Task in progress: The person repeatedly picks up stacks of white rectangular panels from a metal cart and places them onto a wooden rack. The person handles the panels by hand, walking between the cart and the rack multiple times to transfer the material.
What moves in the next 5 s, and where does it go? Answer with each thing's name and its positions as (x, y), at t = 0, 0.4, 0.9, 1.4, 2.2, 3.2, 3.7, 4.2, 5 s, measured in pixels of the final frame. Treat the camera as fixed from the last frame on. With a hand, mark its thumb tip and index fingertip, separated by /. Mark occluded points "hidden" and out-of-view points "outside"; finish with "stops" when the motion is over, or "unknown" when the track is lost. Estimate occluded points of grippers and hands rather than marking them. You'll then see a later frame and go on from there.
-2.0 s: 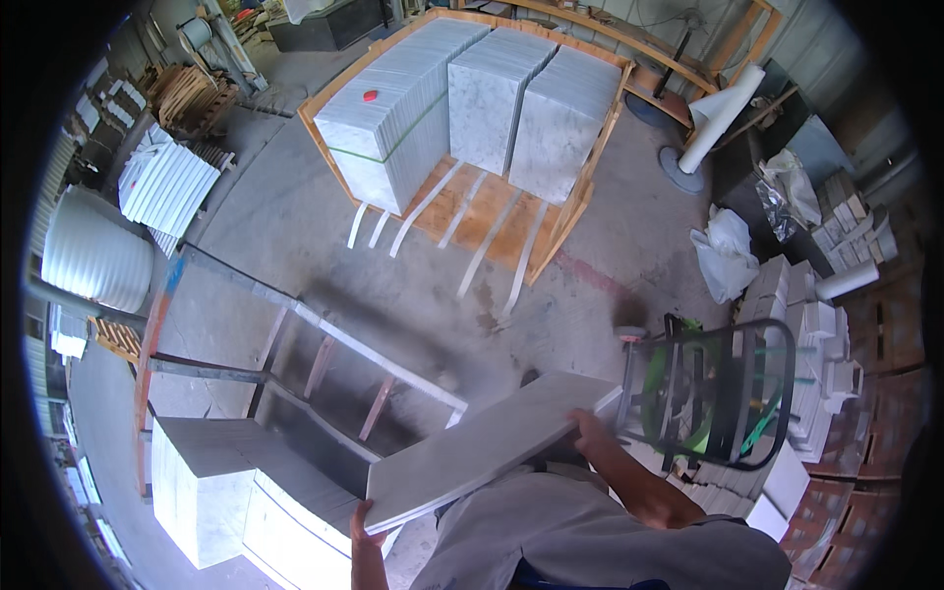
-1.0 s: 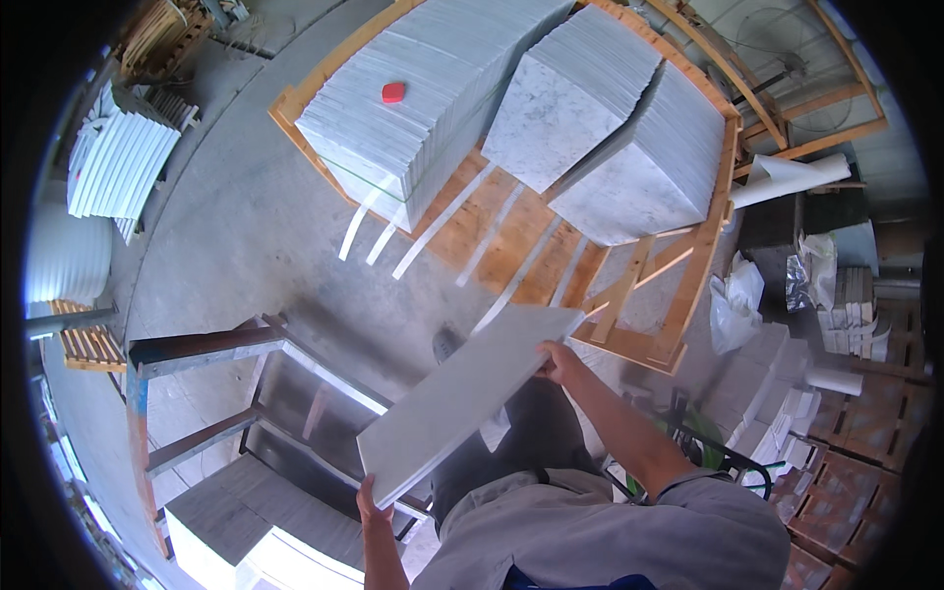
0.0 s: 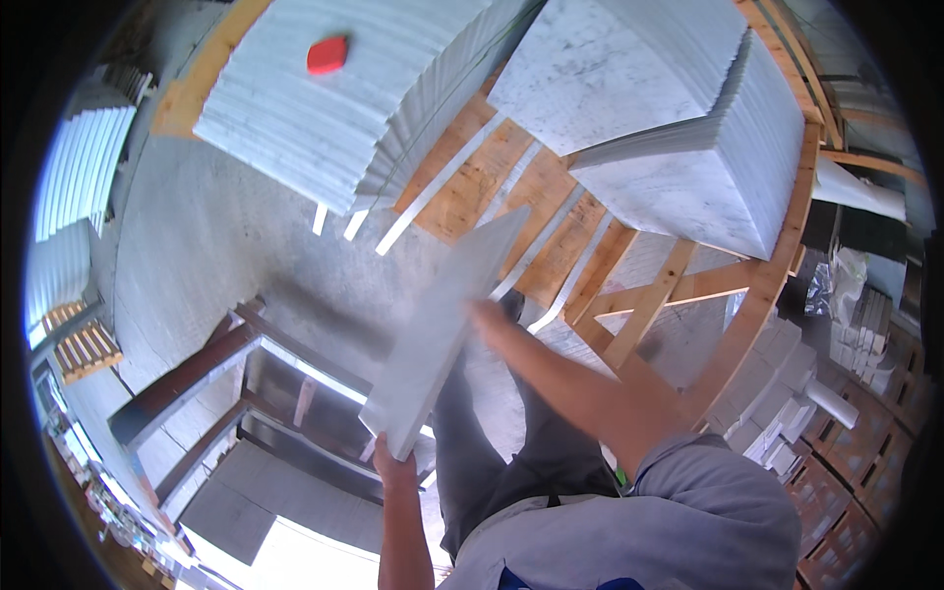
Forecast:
white marble panel bunch: (438, 327) (477, 299) (487, 290) (488, 279) (551, 223) (571, 137) (581, 126) (580, 125) (592, 116)
left hand: (408, 442)/(385, 432) (424, 387)/(441, 374) (383, 367)/(406, 365) (387, 351)/(400, 348) (422, 235)/(426, 237) (425, 108)/(420, 103) (453, 76)/(452, 84) (459, 68)/(455, 79) (484, 22)/(483, 51)
right hand: (462, 306)/(463, 304) (456, 357)/(456, 356) (526, 294)/(524, 298) (531, 278)/(532, 277) (606, 259)/(595, 261) (618, 180)/(604, 181) (616, 177)/(604, 175) (610, 176)/(600, 174) (640, 167)/(613, 162)

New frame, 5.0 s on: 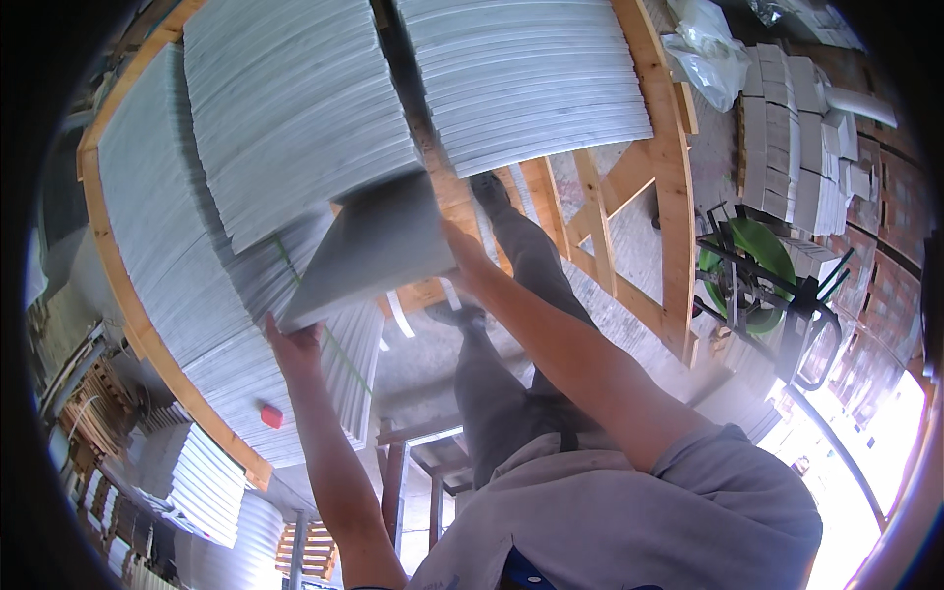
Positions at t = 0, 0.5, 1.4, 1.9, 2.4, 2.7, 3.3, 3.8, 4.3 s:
white marble panel bunch: (375, 251) (330, 216) (367, 196) (375, 202) (377, 206) (389, 225) (379, 171) stops
left hand: (268, 314)/(291, 300) (248, 248)/(272, 247) (350, 273)/(343, 263) (322, 218)/(318, 213) (318, 220)/(315, 217) (316, 224)/(314, 221) (400, 264)/(400, 268) (407, 393)/(408, 393) (450, 426)/(451, 424)
right hand: (446, 222)/(430, 233) (485, 273)/(474, 283) (468, 245)/(467, 245) (421, 174)/(426, 164) (418, 173)/(424, 164) (423, 177)/(429, 167) (445, 219)/(448, 217) (648, 312)/(652, 298) (672, 327)/(670, 317)

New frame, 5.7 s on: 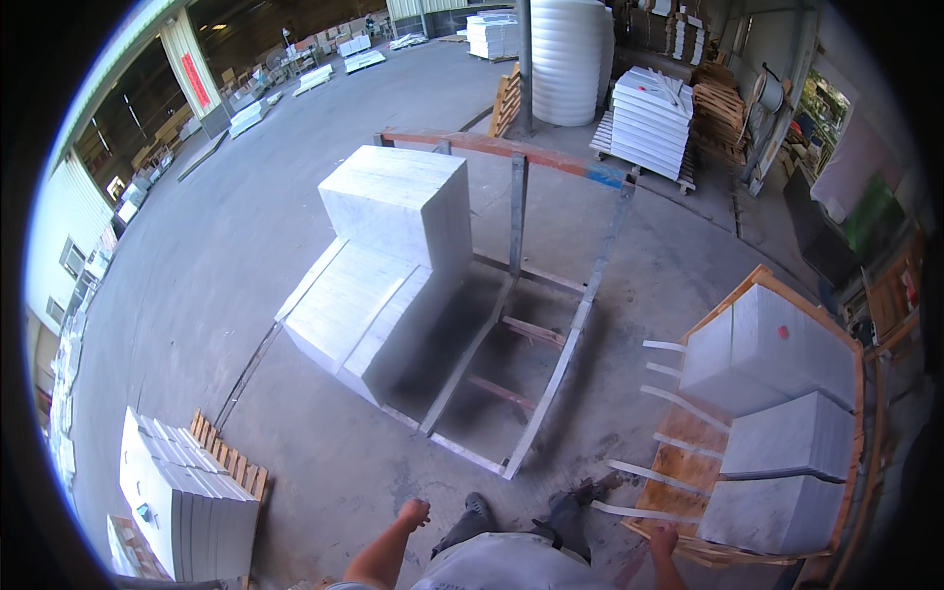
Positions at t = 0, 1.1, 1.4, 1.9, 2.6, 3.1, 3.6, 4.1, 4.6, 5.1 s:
left hand: (428, 507)/(430, 509) (358, 531)/(365, 531) (316, 514)/(323, 518) (285, 442)/(291, 445) (275, 361)/(280, 366) (298, 254)/(303, 261) (322, 193)/(326, 200) (331, 189)/(327, 198) (324, 191)/(325, 201) (325, 209)/(329, 220)
right hand: (658, 528)/(657, 528) (501, 423)/(500, 428) (469, 438)/(467, 443) (437, 439)/(436, 445) (404, 312)/(406, 315) (420, 240)/(421, 251) (432, 211)/(451, 220) (427, 209)/(444, 221) (425, 215)/(441, 228) (407, 224)/(411, 238)

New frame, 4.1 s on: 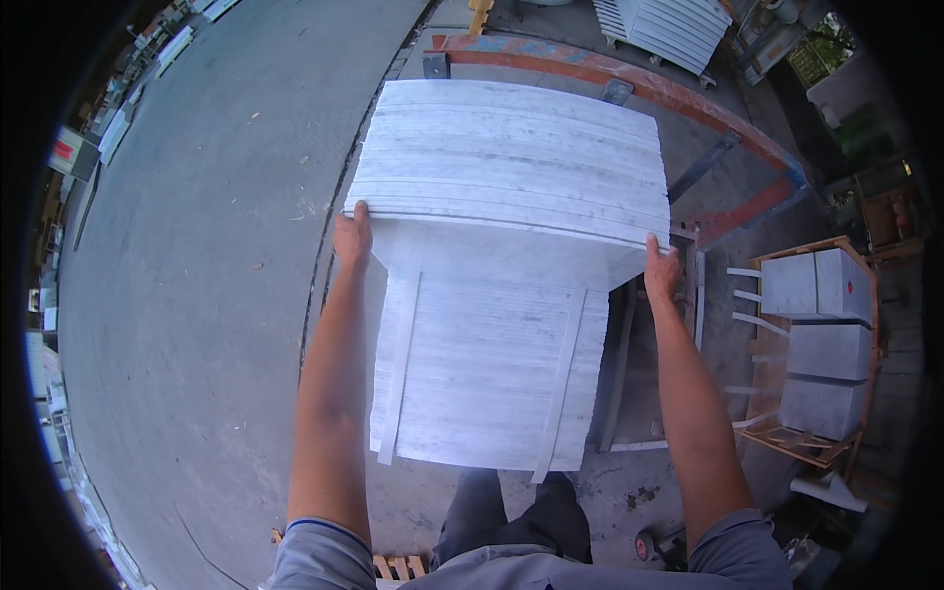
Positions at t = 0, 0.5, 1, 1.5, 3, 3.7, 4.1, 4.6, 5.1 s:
white marble panel bunch: (506, 251) (505, 257) (501, 280) (499, 304) (623, 545) (713, 504) (764, 466) (794, 419) (800, 371)
left hand: (362, 203)/(349, 220) (353, 214)/(351, 227) (356, 243)/(376, 261) (365, 275)/(370, 283) (585, 518)/(581, 515) (702, 476)/(692, 475) (777, 472)/(772, 463) (799, 402)/(789, 402) (812, 328)/(802, 330)
right hand: (652, 236)/(670, 248) (654, 248)/(670, 261) (621, 266)/(609, 276) (605, 313)/(600, 311) (667, 584)/(668, 575) (744, 532)/(743, 526) (781, 481)/(781, 476) (821, 434)/(816, 430) (817, 397)/(813, 396)

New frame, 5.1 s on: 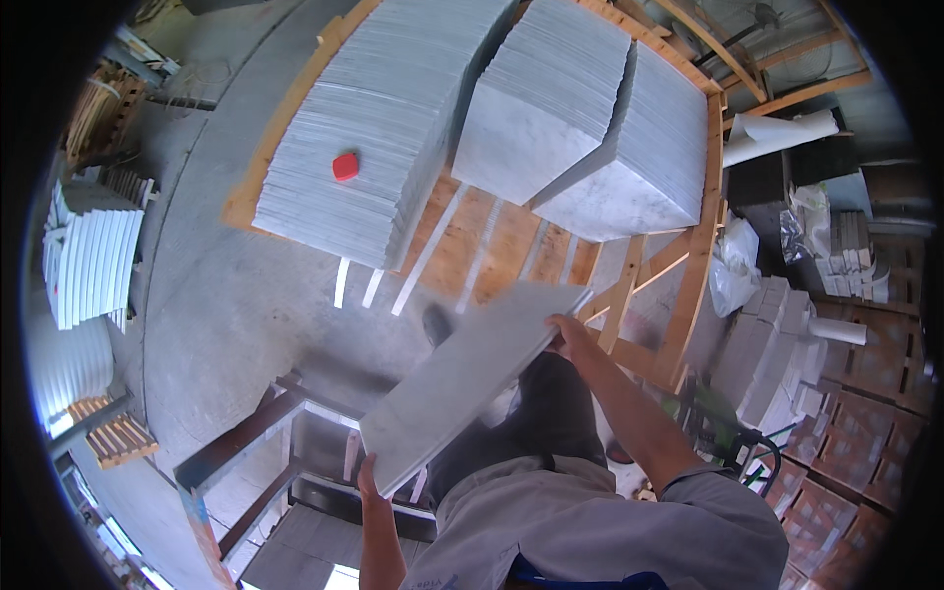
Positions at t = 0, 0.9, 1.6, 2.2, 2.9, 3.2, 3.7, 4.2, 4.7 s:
white marble panel bunch: (469, 379) (431, 319) (472, 278) (518, 263) (499, 231) (499, 217) (492, 214) (491, 214) (489, 204)
left hand: (374, 457)/(380, 442) (363, 407)/(373, 405) (403, 375)/(430, 369) (456, 305)/(469, 313) (424, 221)/(427, 232) (435, 192)/(440, 204) (428, 185)/(431, 198) (424, 186)/(428, 199) (422, 168)/(429, 177)
right hand: (549, 325)/(546, 318) (473, 266)/(474, 274) (492, 288)/(490, 290) (558, 249)/(551, 255) (557, 243)/(545, 248) (555, 229)/(541, 233) (550, 224)/(537, 228) (546, 228)/(534, 230) (551, 210)/(539, 213)

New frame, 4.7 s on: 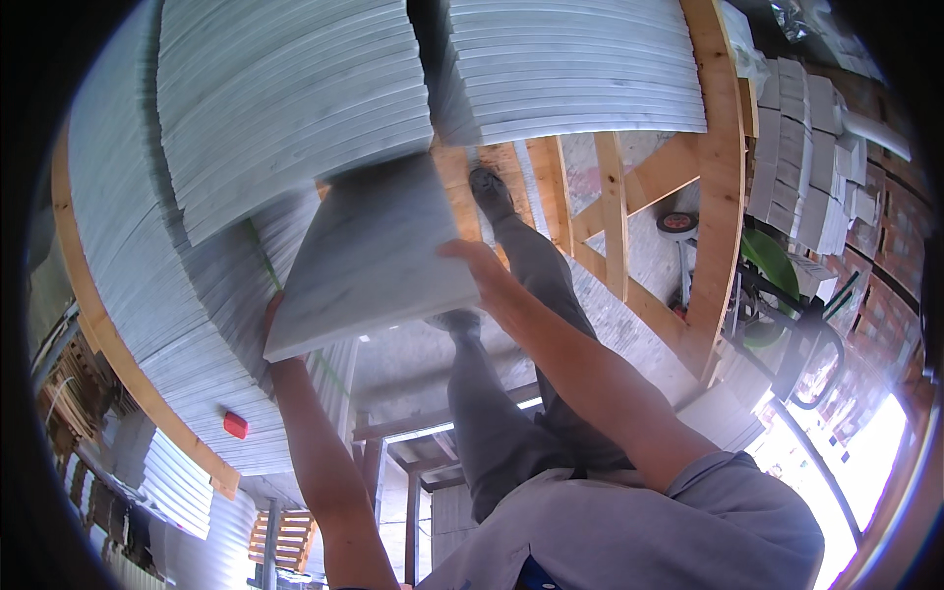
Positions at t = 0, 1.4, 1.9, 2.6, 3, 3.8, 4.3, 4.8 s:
white marble panel bunch: (373, 263) (317, 197) (381, 211) (377, 219) (386, 241) (319, 197) (307, 190) (304, 187)
left hand: (278, 294)/(295, 288) (294, 229)/(296, 226) (303, 205)/(299, 198) (292, 209)/(290, 204) (290, 229)/(289, 223) (275, 228)/(290, 224) (197, 241)/(198, 231) (217, 231)/(202, 229)
right hand: (445, 247)/(433, 254) (457, 214)/(454, 217) (434, 151)/(439, 142) (438, 159)/(444, 148) (443, 165)/(449, 154) (466, 237)/(467, 229) (392, 167)/(446, 145) (393, 155)/(439, 130)

